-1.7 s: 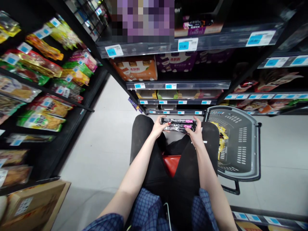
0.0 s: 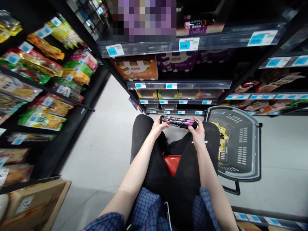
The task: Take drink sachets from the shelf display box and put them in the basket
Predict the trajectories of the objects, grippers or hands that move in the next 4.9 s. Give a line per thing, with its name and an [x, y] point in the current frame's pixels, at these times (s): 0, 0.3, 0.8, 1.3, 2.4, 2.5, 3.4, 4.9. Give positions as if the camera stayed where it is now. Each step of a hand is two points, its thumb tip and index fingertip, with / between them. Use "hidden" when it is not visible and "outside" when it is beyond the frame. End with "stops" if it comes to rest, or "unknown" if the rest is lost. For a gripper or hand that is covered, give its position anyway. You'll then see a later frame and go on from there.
black and purple drink sachet: [179, 124] [179, 125] [179, 126] [178, 127] [179, 129] [179, 129] [180, 131] [178, 127]
left hand: [169, 123]/[167, 117] [168, 125]/[165, 118] [170, 122]/[168, 118] [170, 120]/[169, 121] [170, 120]/[168, 117] [170, 120]/[167, 114] [174, 127]/[169, 122] [170, 121]/[167, 121]
right hand: [189, 125]/[193, 117] [188, 126]/[190, 120] [190, 124]/[191, 123] stops

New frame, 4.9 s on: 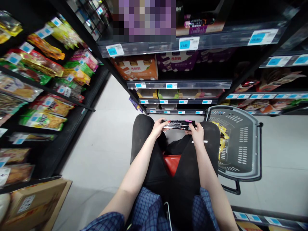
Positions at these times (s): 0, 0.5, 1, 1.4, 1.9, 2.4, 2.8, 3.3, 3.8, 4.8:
left hand: [170, 121]/[167, 121] [171, 121]/[168, 120] [169, 120]/[167, 119] [169, 121]/[167, 121] [167, 117]/[166, 118] [167, 116]/[167, 117] [174, 126]/[171, 117] [173, 124]/[169, 119] [173, 124]/[169, 118] [170, 119]/[167, 117]
right hand: [189, 123]/[192, 123] [190, 124]/[192, 122] [190, 122]/[192, 122] [192, 123]/[194, 124] [193, 125]/[193, 128] [194, 124]/[191, 126] [198, 122]/[195, 129] [196, 122]/[195, 128] [196, 123]/[194, 125] [189, 124]/[193, 119]

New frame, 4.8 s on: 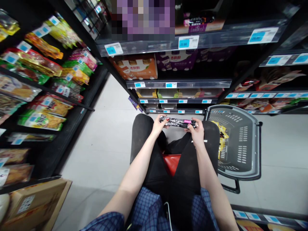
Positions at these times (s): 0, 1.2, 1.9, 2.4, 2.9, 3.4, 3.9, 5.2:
left hand: [170, 118]/[166, 117] [170, 120]/[167, 116] [173, 128]/[169, 114] [173, 125]/[167, 111] [170, 120]/[164, 116] [169, 119]/[167, 114] [170, 120]/[168, 118] [167, 122]/[163, 121]
right hand: [188, 124]/[192, 119] [192, 123]/[192, 124] [196, 122]/[193, 123] [194, 124]/[191, 123] [189, 124]/[191, 118] [189, 123]/[191, 123] [191, 123]/[192, 123] [192, 127]/[189, 126]

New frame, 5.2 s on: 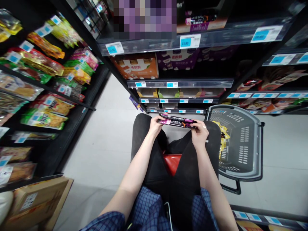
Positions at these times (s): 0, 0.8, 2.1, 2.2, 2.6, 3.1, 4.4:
black and purple drink sachet: [178, 118] [179, 119] [172, 117] [169, 115] [176, 119] [172, 114] [175, 112]
black and purple drink sachet: [178, 123] [181, 123] [187, 123] [188, 123] [187, 124] [187, 124] [187, 127]
left hand: [167, 122]/[163, 120] [169, 121]/[168, 118] [162, 121]/[161, 118] [163, 122]/[163, 117] [170, 126]/[171, 121] stops
right hand: [193, 127]/[190, 126] [192, 124]/[192, 123] [201, 122]/[201, 123] [201, 122]/[200, 123] [198, 122]/[198, 123] [198, 122]/[197, 123] [187, 128]/[184, 125]

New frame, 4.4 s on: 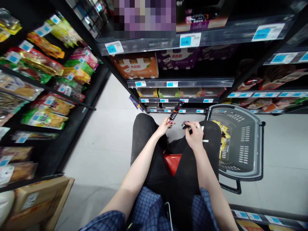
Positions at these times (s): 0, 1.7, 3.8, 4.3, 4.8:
black and purple drink sachet: [175, 112] [187, 127] hidden hidden hidden
left hand: [173, 123]/[172, 119] [181, 140]/[186, 134] unknown

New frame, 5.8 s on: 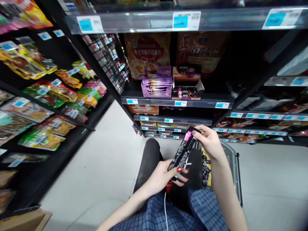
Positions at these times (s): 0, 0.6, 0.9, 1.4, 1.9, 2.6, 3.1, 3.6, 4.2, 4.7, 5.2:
black and purple drink sachet: [182, 153] [184, 155] [183, 148] [178, 134] [204, 116] [242, 139] [226, 152] [240, 158] [216, 129] [191, 105] [201, 118]
left hand: [183, 166]/[185, 166] [184, 170]/[186, 168] [167, 155]/[164, 152] [166, 114]/[162, 120] unknown
right hand: [192, 132]/[191, 131] [193, 131]/[194, 132] [207, 142]/[209, 140] [192, 151]/[192, 151] [191, 157]/[189, 160] outside [233, 92]/[235, 106] unknown

